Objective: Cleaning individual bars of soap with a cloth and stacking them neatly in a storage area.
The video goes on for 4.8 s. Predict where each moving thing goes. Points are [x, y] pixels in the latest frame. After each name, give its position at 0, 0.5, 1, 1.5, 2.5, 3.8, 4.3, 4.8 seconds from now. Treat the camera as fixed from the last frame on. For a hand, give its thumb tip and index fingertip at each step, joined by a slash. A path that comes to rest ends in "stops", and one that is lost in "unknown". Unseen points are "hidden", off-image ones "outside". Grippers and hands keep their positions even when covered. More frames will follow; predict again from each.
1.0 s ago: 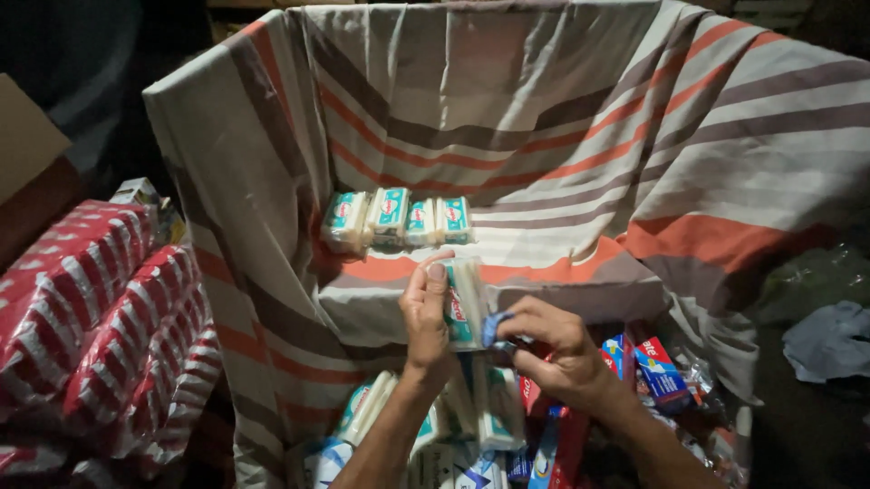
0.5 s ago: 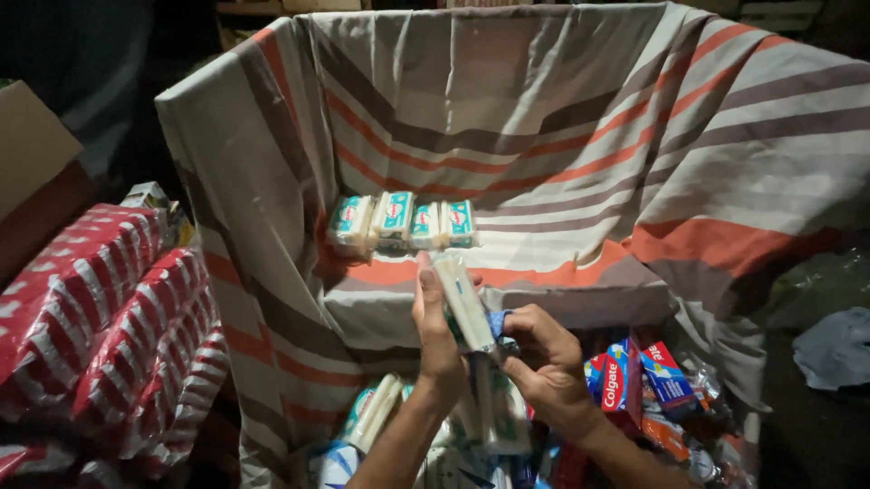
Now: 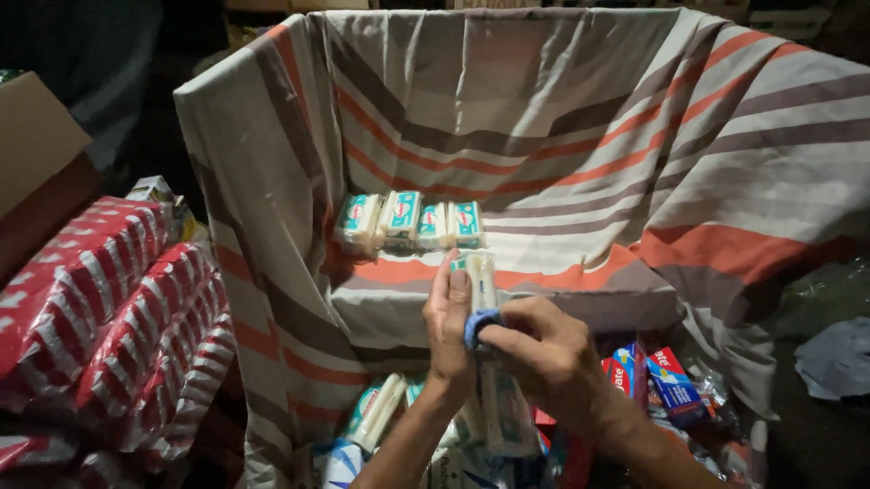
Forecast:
white soap bar in clear and teal wrapper: [477, 288] [471, 301] [451, 292] [456, 290] [495, 307] [489, 307] [469, 301] [472, 303]
blue cleaning cloth: [481, 327] [497, 269] [508, 302] [521, 304] [512, 267] [547, 266] [506, 316] [506, 305]
left hand: [458, 274]/[461, 246] [469, 272]/[475, 249] [423, 267]/[480, 262] [425, 267]/[483, 255] [473, 274]/[505, 267] [500, 293]/[492, 265] [444, 270]/[463, 276] [442, 268]/[465, 278]
right hand: [493, 349]/[487, 332] [497, 280]/[493, 264] [523, 332]/[514, 313] [533, 324]/[525, 306] [530, 283]/[515, 277] [564, 273]/[545, 257] [516, 327]/[502, 321] [511, 317]/[498, 300]

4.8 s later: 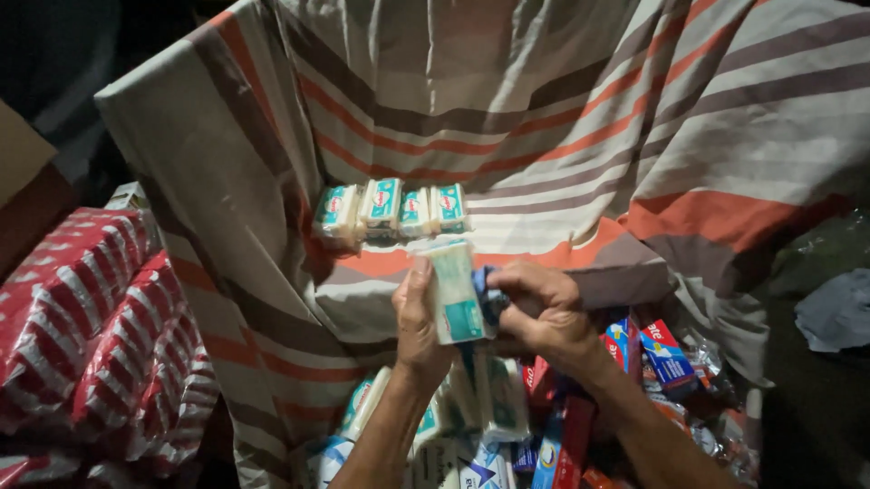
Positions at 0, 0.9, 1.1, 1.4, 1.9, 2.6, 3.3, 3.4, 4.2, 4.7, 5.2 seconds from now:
white soap bar in clear and teal wrapper: [453, 292] [438, 281] [434, 277] [438, 282] [441, 287] [485, 315] [463, 307] [450, 301] [473, 295] [455, 285] [453, 290]
blue cleaning cloth: [488, 292] [496, 305] [464, 332] [501, 288] [477, 355] [517, 269] [491, 272] [474, 306] [476, 241] [468, 338] [496, 222]
left hand: [419, 258]/[445, 267] [399, 250]/[434, 254] [386, 259]/[417, 247] [399, 263]/[432, 257] [406, 255]/[440, 258] [470, 266]/[493, 295] [458, 274]/[463, 249] [438, 266]/[457, 242] [449, 264]/[479, 273] [423, 262]/[464, 256] [436, 262]/[458, 262]
right hand: [494, 304]/[479, 287] [512, 317]/[496, 311] [470, 348]/[464, 339] [511, 316]/[499, 293] [506, 367]/[479, 367] [529, 284]/[509, 271] [513, 283]/[487, 259] [486, 316]/[473, 296] [499, 257]/[476, 243] [484, 360]/[460, 349] [509, 229]/[497, 209]

